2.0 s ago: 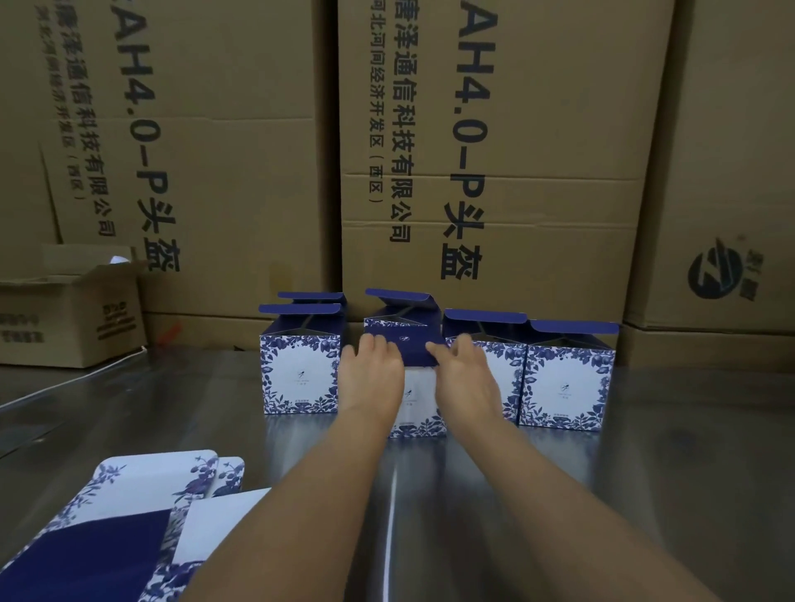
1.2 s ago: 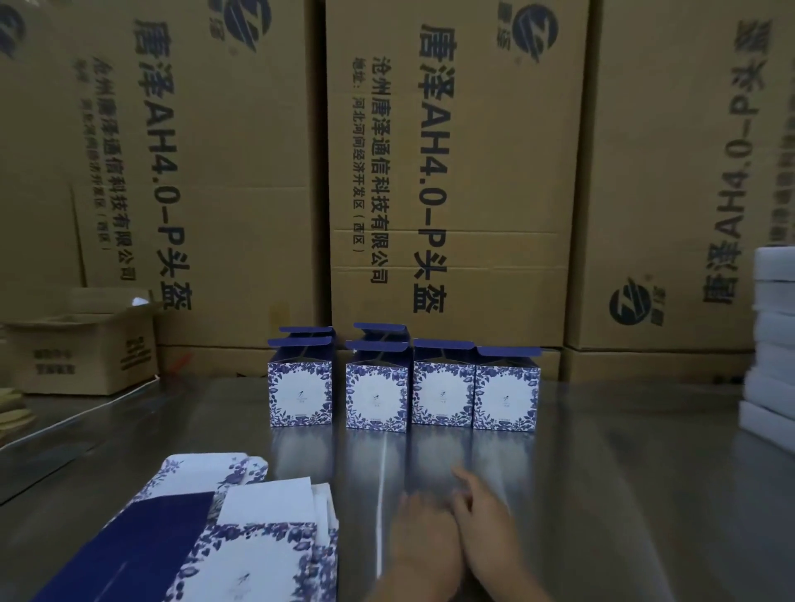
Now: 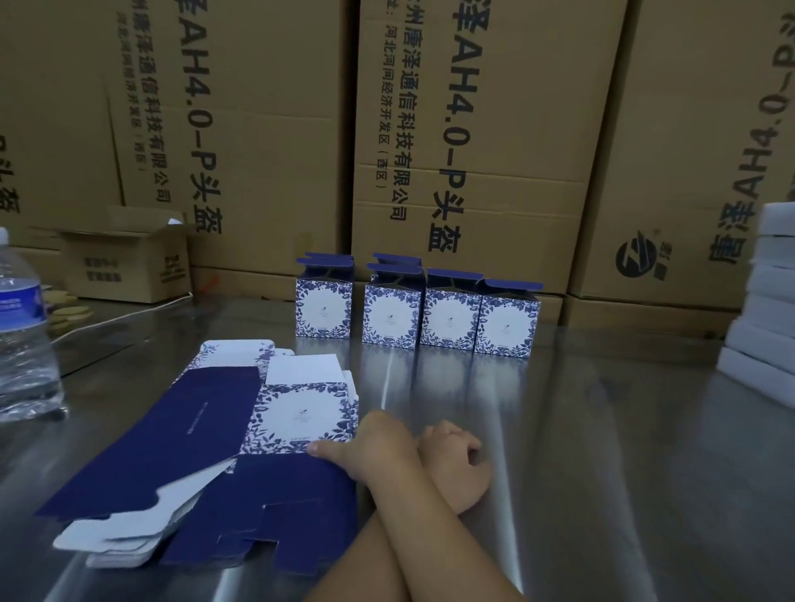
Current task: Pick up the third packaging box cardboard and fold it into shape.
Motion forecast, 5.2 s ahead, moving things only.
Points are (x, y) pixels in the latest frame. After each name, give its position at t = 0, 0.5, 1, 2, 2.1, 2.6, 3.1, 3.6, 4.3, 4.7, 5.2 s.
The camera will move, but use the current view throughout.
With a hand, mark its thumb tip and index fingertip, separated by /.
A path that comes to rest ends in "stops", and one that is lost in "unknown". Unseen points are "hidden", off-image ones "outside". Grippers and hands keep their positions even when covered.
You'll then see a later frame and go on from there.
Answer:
blue and white floral box cardboard: (246, 432) (262, 413) (491, 373) (498, 393) (498, 393) (508, 380) (504, 379) (495, 379) (509, 384) (503, 378) (499, 382)
right hand: (305, 440)/(353, 430) (349, 413)/(357, 423) (570, 435)/(545, 420) (590, 381)/(546, 379) (591, 379)/(546, 376) (576, 373)/(540, 360) (507, 424)/(499, 391) (528, 399)/(536, 366) (526, 407)/(512, 391) (536, 393)/(535, 361) (532, 416)/(507, 377)

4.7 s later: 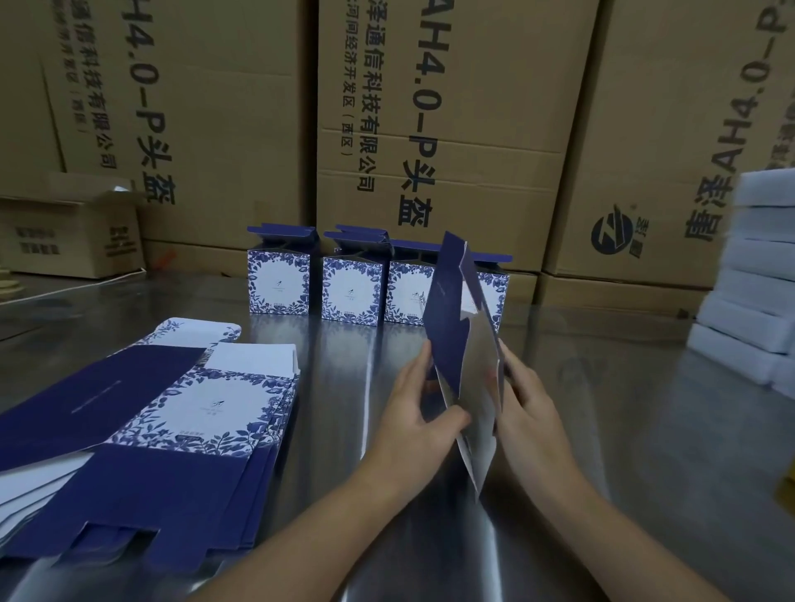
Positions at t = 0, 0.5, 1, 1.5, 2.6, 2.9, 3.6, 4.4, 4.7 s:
blue and white floral box cardboard: (465, 354) (460, 357) (481, 370) (461, 386) (457, 388) (455, 367) (462, 355) (448, 383) (448, 383)
left hand: (469, 410)/(443, 332) (476, 423)/(471, 356) (447, 395)/(432, 346) (403, 362)/(412, 373) (392, 380)/(401, 375) (400, 353)/(420, 369) (420, 343)/(460, 343) (406, 363)/(411, 356) (409, 372)/(394, 324)
right hand: (484, 362)/(486, 328) (477, 387)/(453, 346) (540, 352)/(512, 360) (526, 393)/(511, 397) (516, 364)/(506, 373) (533, 333)/(500, 335) (476, 367)/(459, 344) (511, 357)/(501, 337) (495, 370)/(509, 338)

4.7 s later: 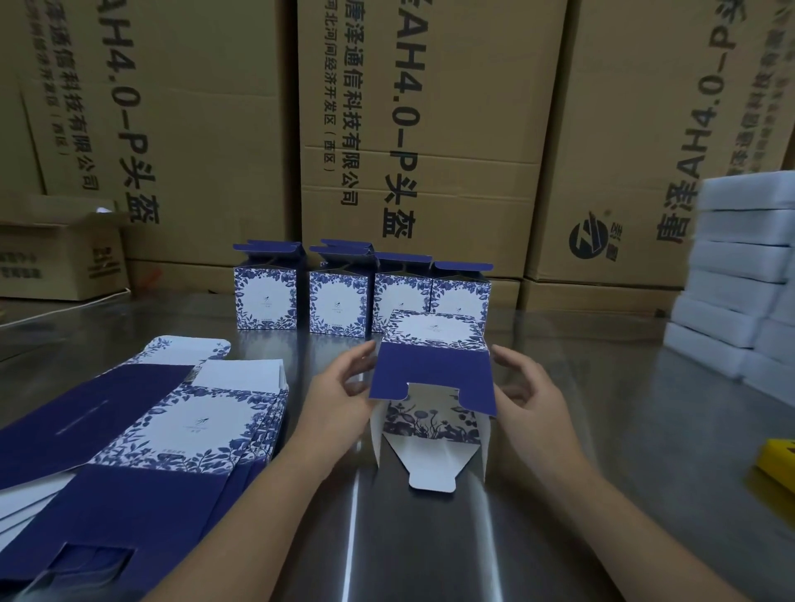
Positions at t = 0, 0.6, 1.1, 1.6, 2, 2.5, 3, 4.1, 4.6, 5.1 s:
blue and white floral box cardboard: (432, 391) (435, 390) (434, 390) (427, 402) (435, 404) (434, 404) (430, 404) (425, 411) (431, 405) (431, 405)
left hand: (395, 382)/(379, 336) (378, 385)/(394, 350) (370, 386)/(396, 360) (395, 364)/(404, 329) (404, 369)/(414, 350) (407, 370)/(418, 353) (399, 366)/(411, 350) (424, 371)/(427, 356) (409, 369)/(415, 344) (390, 364)/(395, 346)
right hand: (477, 376)/(488, 345) (494, 380)/(482, 358) (498, 388)/(471, 366) (489, 393)/(460, 379) (470, 380)/(465, 359) (475, 377)/(467, 363) (479, 376)/(475, 358) (470, 382)/(466, 369) (481, 374)/(480, 366) (483, 370)/(474, 362)

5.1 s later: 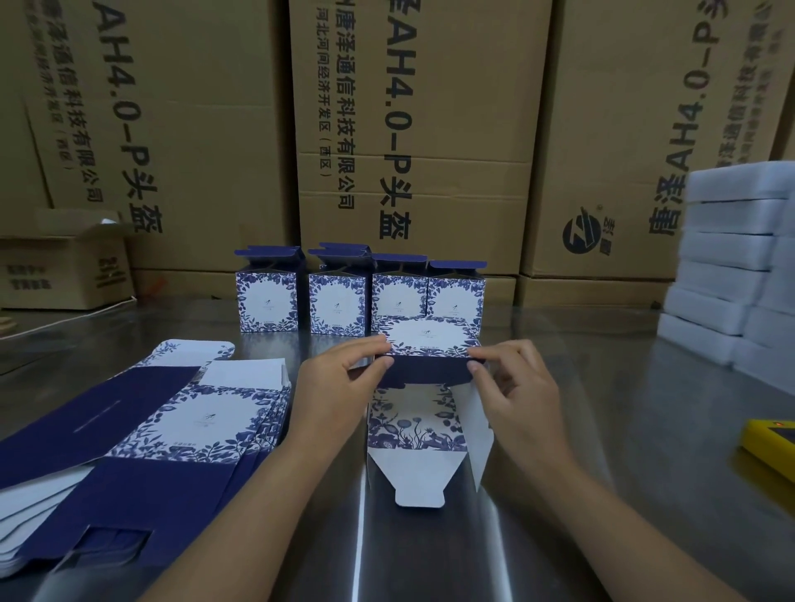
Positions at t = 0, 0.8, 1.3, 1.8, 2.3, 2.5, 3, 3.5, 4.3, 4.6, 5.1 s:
blue and white floral box cardboard: (425, 395) (421, 389) (397, 364) (416, 363) (407, 371) (410, 375) (437, 394) (436, 396) (430, 391) stops
left hand: (385, 357)/(389, 340) (383, 358)/(385, 338) (343, 342)/(341, 331) (394, 395)/(368, 347) (383, 351)/(368, 317) (407, 381)/(383, 338) (434, 390)/(421, 340) (421, 370)/(421, 353) (425, 380)/(419, 367) (424, 375)/(432, 354) (421, 372)/(430, 354)
right hand: (473, 360)/(464, 353) (470, 357)/(460, 350) (472, 354)/(441, 354) (455, 366)/(474, 316) (456, 378)/(432, 362) (456, 380)/(429, 379) (453, 370)/(447, 355) (445, 375)/(439, 360) (434, 384)/(428, 362) (434, 380)/(428, 362) (433, 377)/(428, 363)

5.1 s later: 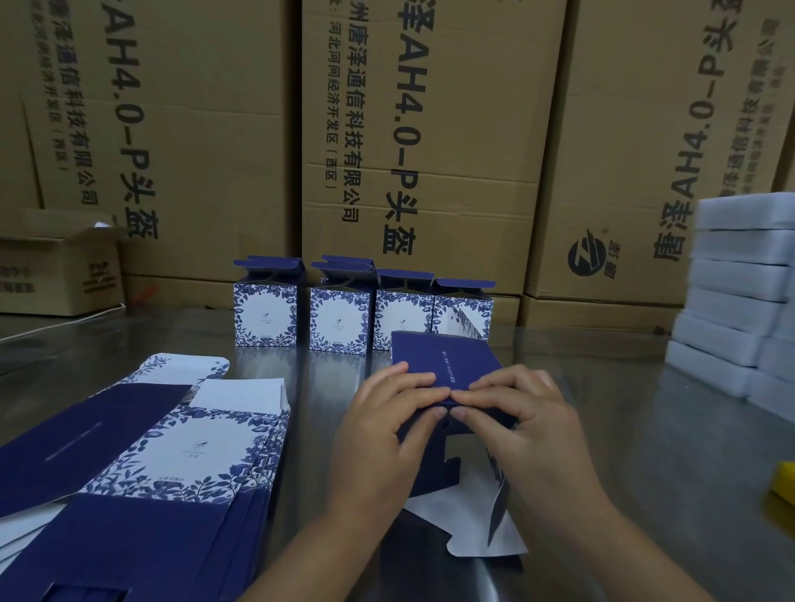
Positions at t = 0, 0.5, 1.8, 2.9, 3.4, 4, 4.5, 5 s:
blue and white floral box cardboard: (447, 426) (448, 429) (454, 427) (447, 427) (446, 426) (430, 432) (409, 421) (407, 391)
left hand: (440, 405)/(449, 384) (428, 395)/(438, 370) (431, 402)/(449, 378) (408, 391)/(427, 386) (401, 386)/(420, 385) (418, 392)/(424, 379) (397, 374)/(405, 365) (345, 361)/(354, 347)
right hand: (452, 410)/(447, 395) (467, 408)/(460, 386) (478, 410)/(481, 392) (491, 403)/(494, 385) (488, 400)/(488, 389) (479, 402)/(466, 393) (497, 385)/(463, 373) (481, 393)/(442, 404)

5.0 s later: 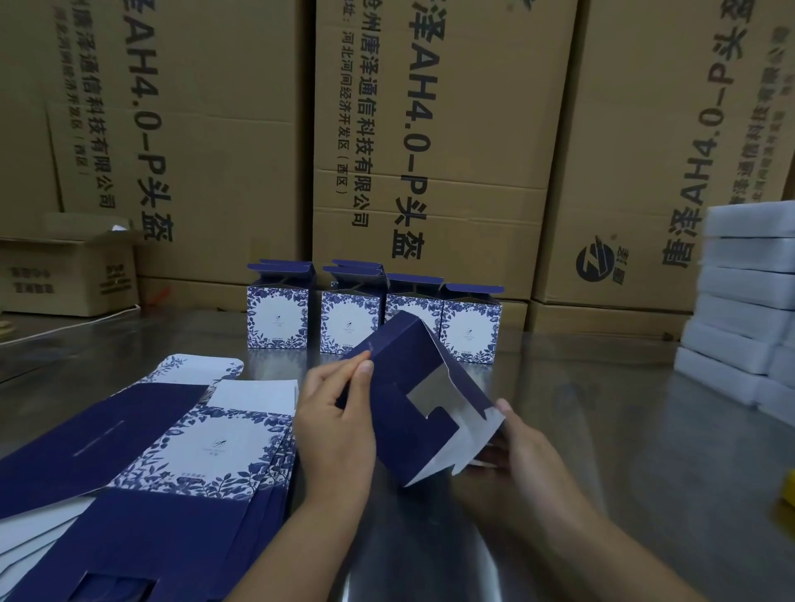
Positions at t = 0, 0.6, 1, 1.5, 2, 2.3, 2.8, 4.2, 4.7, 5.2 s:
blue and white floral box cardboard: (420, 395) (461, 381) (460, 380) (462, 397) (456, 386) (479, 364) (475, 409) (464, 416) (464, 416) (455, 428)
left hand: (361, 364)/(369, 350) (389, 381)/(391, 363) (393, 383)/(391, 370) (413, 389)/(406, 377) (419, 402)/(388, 350) (413, 412)/(426, 374) (405, 383)/(438, 426) (430, 435)/(443, 377) (414, 428)/(441, 377) (423, 405)/(432, 386)
right hand: (492, 397)/(453, 408) (535, 377)/(491, 396) (530, 378)/(485, 398) (530, 371)/(495, 402) (523, 368)/(507, 338) (541, 374)/(534, 341) (525, 388)/(496, 371) (493, 398)/(485, 372) (491, 402)/(485, 375) (478, 415)/(473, 385)

